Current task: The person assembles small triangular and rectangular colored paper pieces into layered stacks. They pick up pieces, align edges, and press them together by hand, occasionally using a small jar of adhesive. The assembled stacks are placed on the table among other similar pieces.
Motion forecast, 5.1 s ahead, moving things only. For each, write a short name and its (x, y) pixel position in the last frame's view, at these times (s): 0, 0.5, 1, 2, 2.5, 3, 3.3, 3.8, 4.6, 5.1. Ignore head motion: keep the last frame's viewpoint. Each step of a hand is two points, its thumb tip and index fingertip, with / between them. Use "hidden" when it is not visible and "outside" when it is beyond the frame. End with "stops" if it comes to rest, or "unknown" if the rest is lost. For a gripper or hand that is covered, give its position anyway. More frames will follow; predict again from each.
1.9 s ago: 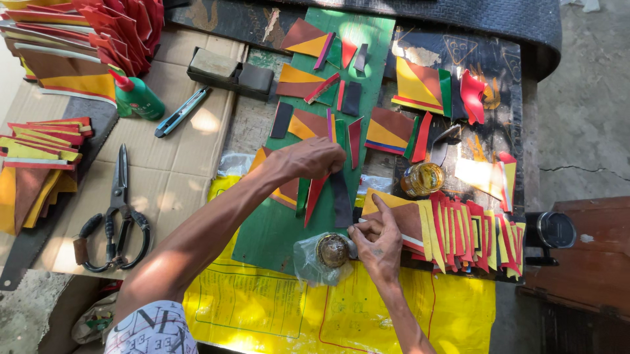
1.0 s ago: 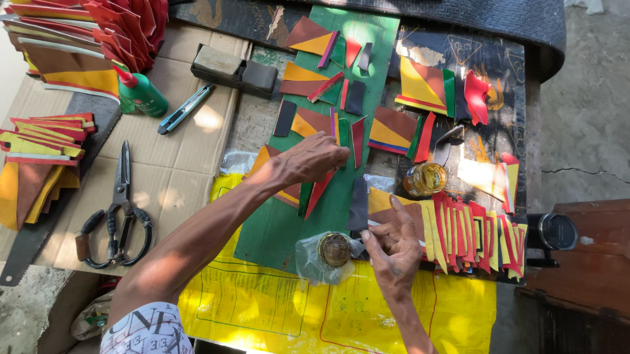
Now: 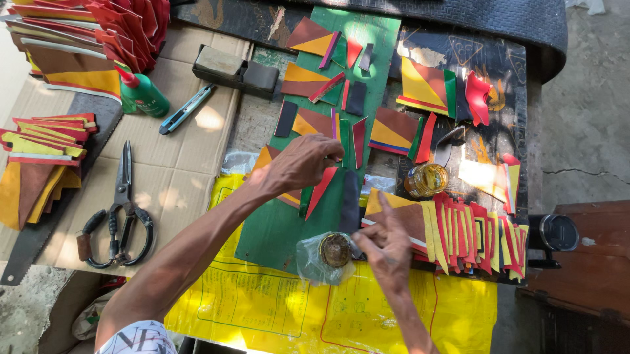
long black strip: (349, 200) (405, 229) (325, 190) (349, 236) (355, 242) (353, 236) (353, 235) (353, 228) (306, 208) (306, 210)
left hand: (335, 164)/(335, 158) (388, 228)/(385, 215) (334, 179)/(342, 162) (354, 213)/(361, 185) (360, 221)/(369, 190) (359, 212)/(367, 185) (358, 210)/(364, 181) (356, 206)/(359, 176) (304, 187)/(304, 164) (303, 194)/(305, 168)
right hand: (355, 237)/(381, 193) (434, 228)/(444, 165) (454, 195)/(433, 186) (379, 219)/(386, 192) (376, 221)/(383, 192) (376, 223)/(378, 195) (375, 224)/(376, 198) (399, 227)/(384, 211) (459, 196)/(435, 180) (457, 188)/(437, 180)

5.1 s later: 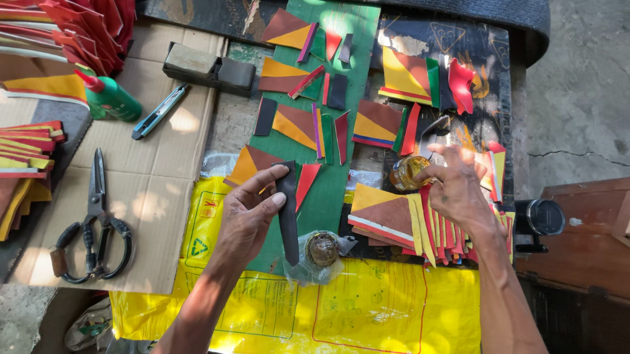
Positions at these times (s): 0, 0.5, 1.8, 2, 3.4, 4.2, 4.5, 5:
long black strip: (287, 213) (332, 223) (335, 224) (336, 205) (342, 197) (341, 189) stops
left hand: (282, 198)/(284, 170) (330, 209)/(334, 178) (336, 212)/(339, 179) (333, 195)/(335, 179) (344, 216)/(343, 169) (344, 219)/(341, 161) stops
right hand: (441, 183)/(421, 175) (348, 232)/(354, 193) (361, 229)/(350, 216) (373, 237)/(379, 200) (357, 240)/(357, 200) (363, 239)/(368, 195) (362, 237)/(363, 198) (358, 237)/(356, 196)

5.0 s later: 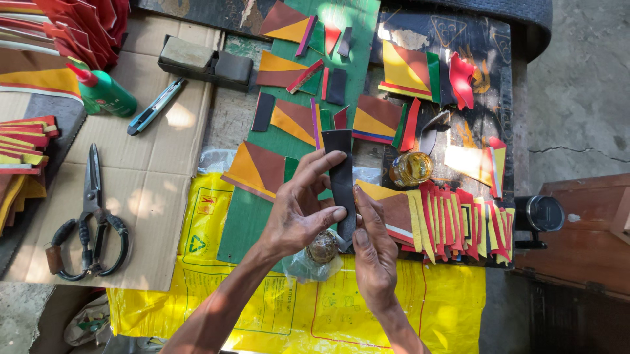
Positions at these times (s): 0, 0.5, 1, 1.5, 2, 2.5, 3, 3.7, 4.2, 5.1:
long black strip: (342, 187) (331, 177) (327, 175) (332, 178) (339, 156) (324, 198) (317, 205) (320, 198) stops
left hand: (348, 218)/(342, 155) (344, 208)/(328, 146) (332, 204)/(322, 144) (328, 203)/(339, 163) (316, 154)/(337, 142) (331, 188)/(348, 186) (344, 177)/(347, 176) (311, 160)/(321, 140) (276, 238)/(275, 223) (296, 264)/(299, 233)
right hand: (360, 235)/(358, 193) (351, 239)/(354, 205) (352, 252)/(347, 230) (423, 206)/(429, 173) (311, 269)/(342, 220) (345, 253)/(379, 218) (344, 230)/(369, 192) (328, 215)/(347, 173) (326, 210)/(330, 166) (314, 270)/(329, 230)

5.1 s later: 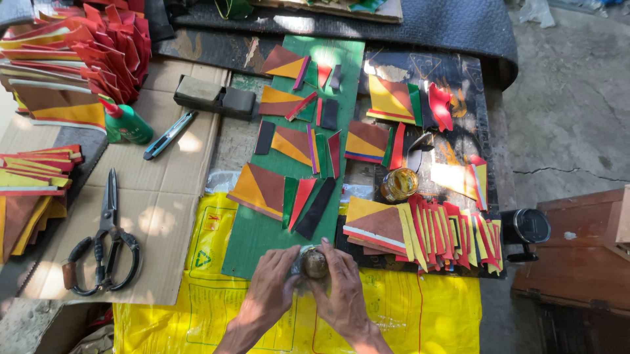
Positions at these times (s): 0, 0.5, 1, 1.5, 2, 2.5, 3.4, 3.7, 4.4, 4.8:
jar lid with plastic film: (314, 263) (313, 268) (319, 267) (315, 271) (254, 244) (303, 228) (344, 267) (371, 278) (347, 273) (336, 289)
glass jar of amber adhesive: (399, 184) (399, 184) (400, 187) (402, 186) (412, 193) (326, 247) (329, 283) (352, 294) (335, 286) (324, 303)
left hand: (297, 279)/(298, 247) (310, 292)/(300, 250) (322, 287)/(323, 253) (316, 290)/(316, 254) (254, 251)/(258, 223) (309, 257)/(301, 207) (346, 293)/(336, 253) (364, 306)/(365, 271) (356, 285)/(350, 254) (338, 333)/(342, 277)
right hand: (313, 283)/(326, 242) (400, 202)/(440, 169) (386, 199)/(419, 157) (389, 197)/(420, 161) (398, 206)/(441, 157) (296, 259)/(338, 207) (366, 299)/(389, 212) (348, 269)/(379, 203) (345, 254)/(372, 204) (353, 320)/(339, 268)

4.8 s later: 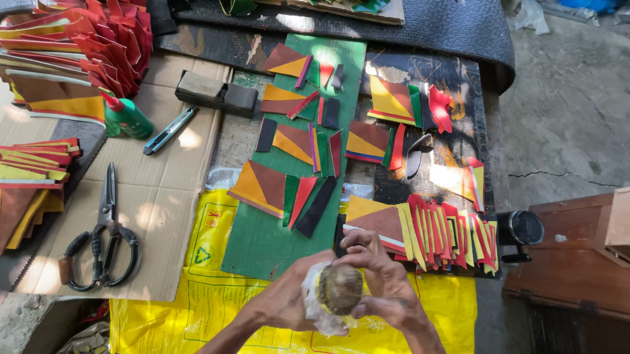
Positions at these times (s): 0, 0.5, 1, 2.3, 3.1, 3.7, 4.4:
jar lid with plastic film: (340, 287) (326, 263) (332, 252) (313, 235) (333, 235) (346, 240) (341, 254)
glass jar of amber adhesive: (328, 300) (319, 281) (327, 273) (302, 260) (305, 262) (314, 264) (307, 275)
left hand: (341, 331)/(346, 275) (341, 279)/(320, 246) (357, 281)/(334, 241) (333, 258)/(306, 228) (341, 265)/(315, 232) (344, 271)/(332, 241) (341, 282)/(318, 241)
right hand: (356, 317)/(343, 266) (345, 269)/(349, 249) (345, 288)/(349, 241) (328, 272)/(329, 236) (330, 263)/(342, 240) (339, 267)/(351, 257) (339, 272)/(338, 264)

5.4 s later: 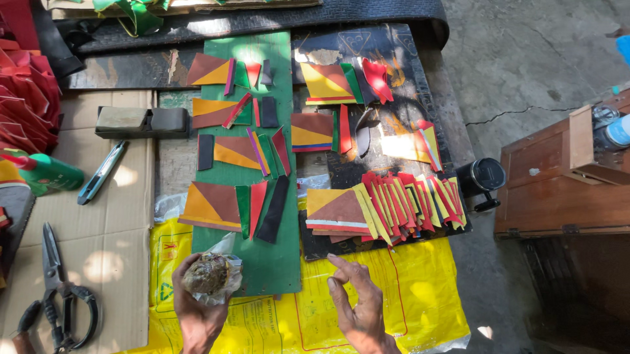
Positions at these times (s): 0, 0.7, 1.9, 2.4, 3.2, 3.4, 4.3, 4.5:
jar lid with plastic film: (208, 274) (238, 257) (238, 257) (238, 257) (296, 254) (249, 226) (152, 144) (152, 144)
glass jar of amber adhesive: (208, 288) (231, 284) hidden hidden hidden (246, 250) (166, 159) (166, 159)
left hand: (232, 286)/(197, 259) (207, 311)/(189, 266) (267, 217)/(270, 197) (329, 232)/(339, 203) (289, 291)/(291, 241) (259, 257)/(239, 205) (167, 174)/(108, 131) (245, 204)/(237, 187)
right hand: (330, 282)/(331, 258) (445, 166)/(457, 149) (445, 140)/(460, 124) (377, 225)/(389, 196) (317, 248)/(326, 219) (329, 240)/(337, 222) (403, 214)/(415, 192) (395, 213)/(403, 187)

